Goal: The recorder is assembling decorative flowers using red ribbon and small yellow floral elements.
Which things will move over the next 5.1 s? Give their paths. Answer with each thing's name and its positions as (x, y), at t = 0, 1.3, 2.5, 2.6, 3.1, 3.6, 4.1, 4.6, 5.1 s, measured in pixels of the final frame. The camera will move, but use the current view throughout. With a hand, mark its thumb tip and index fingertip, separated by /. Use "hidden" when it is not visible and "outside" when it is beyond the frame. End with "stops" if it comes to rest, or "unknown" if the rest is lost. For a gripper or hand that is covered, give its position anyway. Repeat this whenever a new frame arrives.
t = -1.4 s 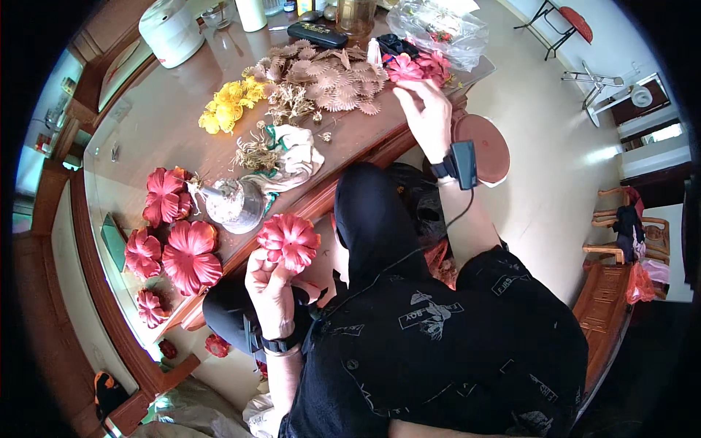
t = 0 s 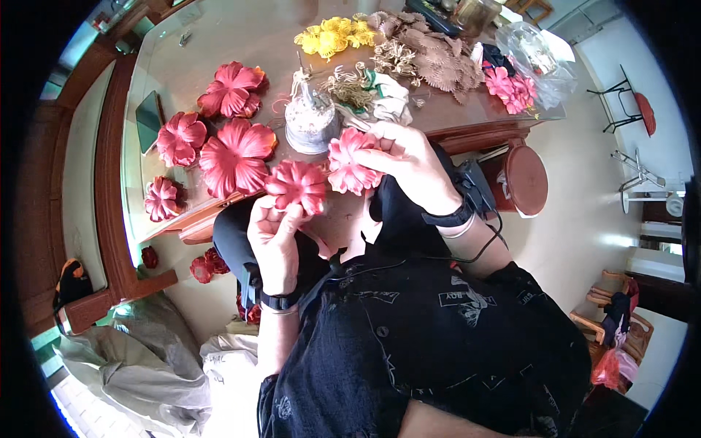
small pink-red fabric petal layer: (354, 161) (317, 182) (298, 46) (300, 47) (303, 60) (303, 69) (307, 69) stops
left hand: (293, 208)/(282, 197) (296, 203)/(309, 180) (278, 57)/(287, 55) (276, 56)/(289, 55) (282, 62)/(293, 60) (292, 72)/(296, 80) (294, 72)/(296, 83) stops
right hand: (362, 159)/(357, 151) (331, 164)/(326, 166) (322, 42)/(314, 51) (322, 44)/(315, 51) (322, 54)/(317, 59) (319, 73)/(317, 76) (318, 56)/(315, 64) (310, 66)/(314, 74) (309, 70)/(314, 76)

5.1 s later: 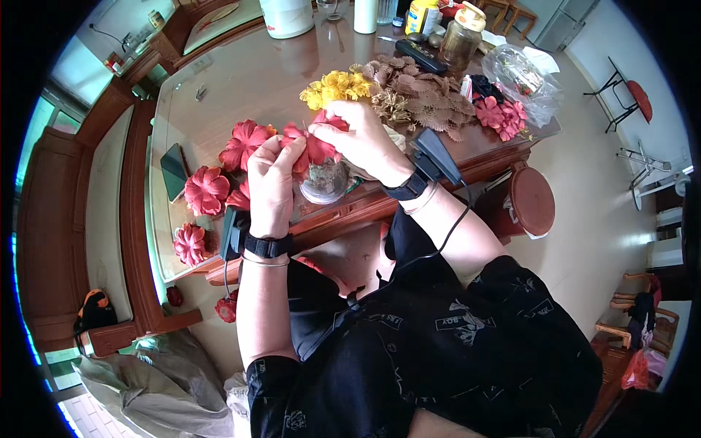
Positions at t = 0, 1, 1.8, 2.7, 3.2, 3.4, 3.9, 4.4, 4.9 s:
yellow flower stamen: hidden hidden (354, 92) (341, 175) (328, 162) (315, 139) (305, 121) (309, 133) (311, 133)
left hand: (298, 138)/(300, 146) (288, 167)/(288, 160) (298, 158)/(284, 129) (322, 178)/(335, 177) (317, 169)/(320, 168) (301, 143)/(305, 142) (284, 127)/(293, 127) (292, 136)/(300, 139) (296, 133)/(302, 139)
right hand: (314, 131)/(319, 136) (372, 117)/(372, 112) (358, 94)/(360, 92) (354, 166)/(343, 158) (333, 156)/(335, 158) (318, 134)/(319, 137) (305, 113)/(309, 118) (312, 125)/(309, 127) (314, 125)/(307, 123)

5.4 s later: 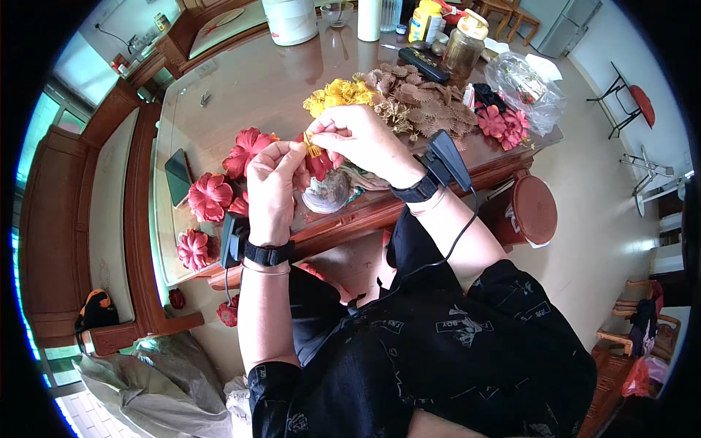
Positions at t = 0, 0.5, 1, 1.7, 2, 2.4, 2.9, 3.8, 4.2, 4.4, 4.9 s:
left hand: (299, 144)/(305, 152) (299, 145)/(305, 153) (299, 151)/(303, 159) (310, 163)/(301, 149) (310, 166)/(301, 154) (306, 194)/(303, 183) (313, 230)/(315, 226) (238, 250)/(238, 248) (228, 217)/(216, 205) (226, 216)/(214, 204) (228, 211)/(209, 196)
right hand: (316, 139)/(310, 139) (316, 141)/(312, 141) (316, 143)/(309, 142) (319, 147)/(310, 143) (324, 151)/(312, 143) (353, 159)/(349, 145) (378, 186)/(377, 179) (225, 209)/(222, 198) (217, 190)/(223, 185) (214, 190)/(218, 184) (210, 185)/(216, 180)

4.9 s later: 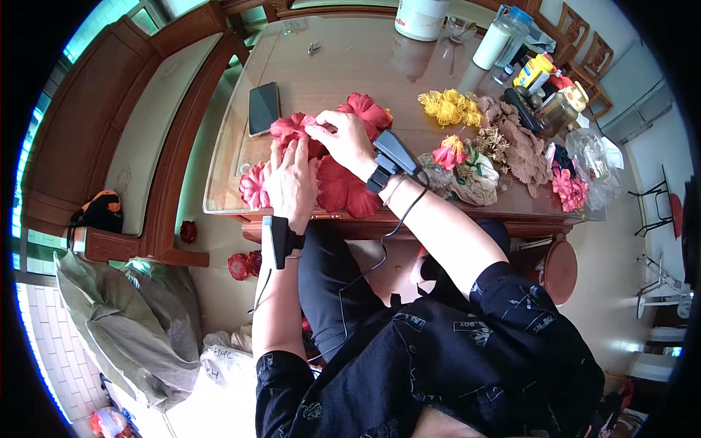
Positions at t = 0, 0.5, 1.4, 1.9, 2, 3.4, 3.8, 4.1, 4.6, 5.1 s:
medium red fabric petal layer: (299, 134) (325, 137) (384, 205) (389, 229) (389, 230) (407, 230) (428, 208) (434, 205) (451, 129) (452, 126)
left hand: (313, 162)/(300, 139) (324, 169)/(302, 151) (379, 225)/(384, 217) (379, 226)/(380, 214) (381, 227)/(382, 215) (402, 232)/(400, 218) (423, 212)/(421, 199) (430, 207)/(429, 195) (440, 125)/(444, 120) (442, 118)/(449, 114)
right hand: (309, 128)/(314, 127) (341, 139)/(348, 135) (416, 198)/(407, 206) (410, 224)/(403, 213) (411, 227)/(404, 217) (432, 227)/(429, 223) (444, 211)/(445, 207) (452, 207)/(452, 201) (468, 130)/(466, 133) (470, 125)/(463, 124)

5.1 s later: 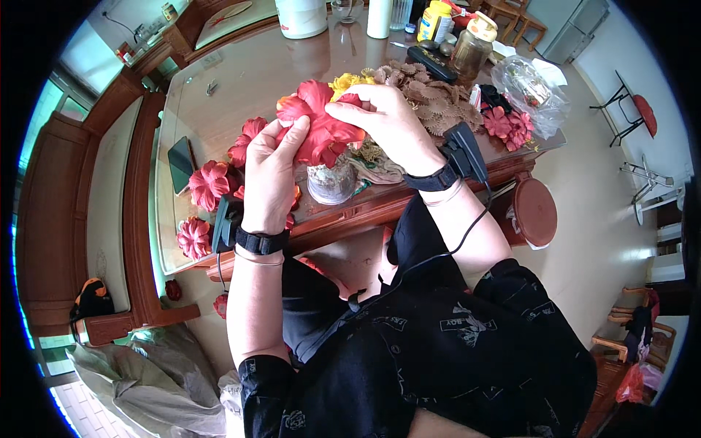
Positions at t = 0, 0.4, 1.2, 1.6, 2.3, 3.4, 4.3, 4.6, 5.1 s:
medium red fabric petal layer: (319, 122) (318, 128) (318, 144) (318, 145) stops
left hand: (299, 121)/(308, 112) (298, 123)/(306, 115) (304, 137)/(310, 129) (305, 139)/(310, 133) (307, 172)/(310, 161) (300, 173)/(303, 167) (273, 152)/(283, 153) (276, 150)/(290, 159) (279, 156)/(287, 162)
right hand: (334, 112)/(332, 113) (329, 113)/(332, 119) (328, 131)/(336, 133) (329, 134)/(337, 137) (344, 121)/(330, 125) (346, 160)/(351, 161) (346, 160)/(347, 160) (347, 160)/(347, 160) (352, 162)/(349, 161)

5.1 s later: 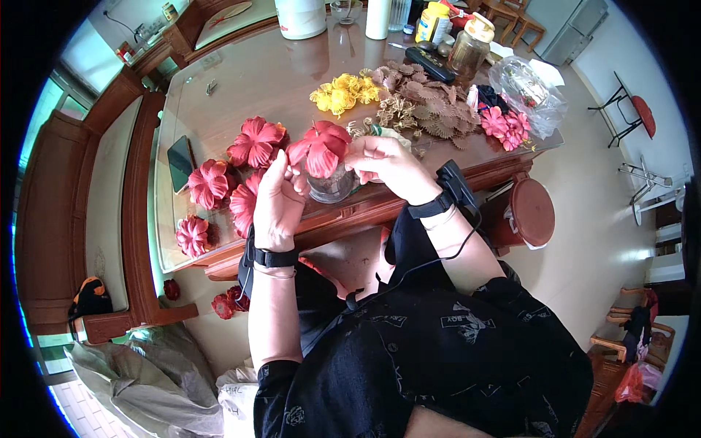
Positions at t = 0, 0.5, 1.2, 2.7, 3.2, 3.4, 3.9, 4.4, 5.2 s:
large red fabric petal layer: (256, 142) (256, 142) (256, 142) (252, 144) (267, 104) (304, 76) (302, 139) (309, 159) (334, 246)
left hand: (278, 155)/(286, 161) (281, 184)/(293, 185) (283, 205)/(292, 206) (268, 182)/(268, 180) (271, 166)/(264, 153) (272, 162)/(264, 151) (306, 172)/(308, 156) (301, 179)/(301, 179) (330, 239)/(325, 226)
right hand: (350, 161)/(347, 160) (377, 178)/(378, 173) (283, 132)/(281, 130) (262, 148)/(265, 149) (288, 90)/(288, 94) (326, 73)/(326, 76) (356, 172)/(340, 157) (362, 172)/(363, 134) (329, 236)/(339, 223)

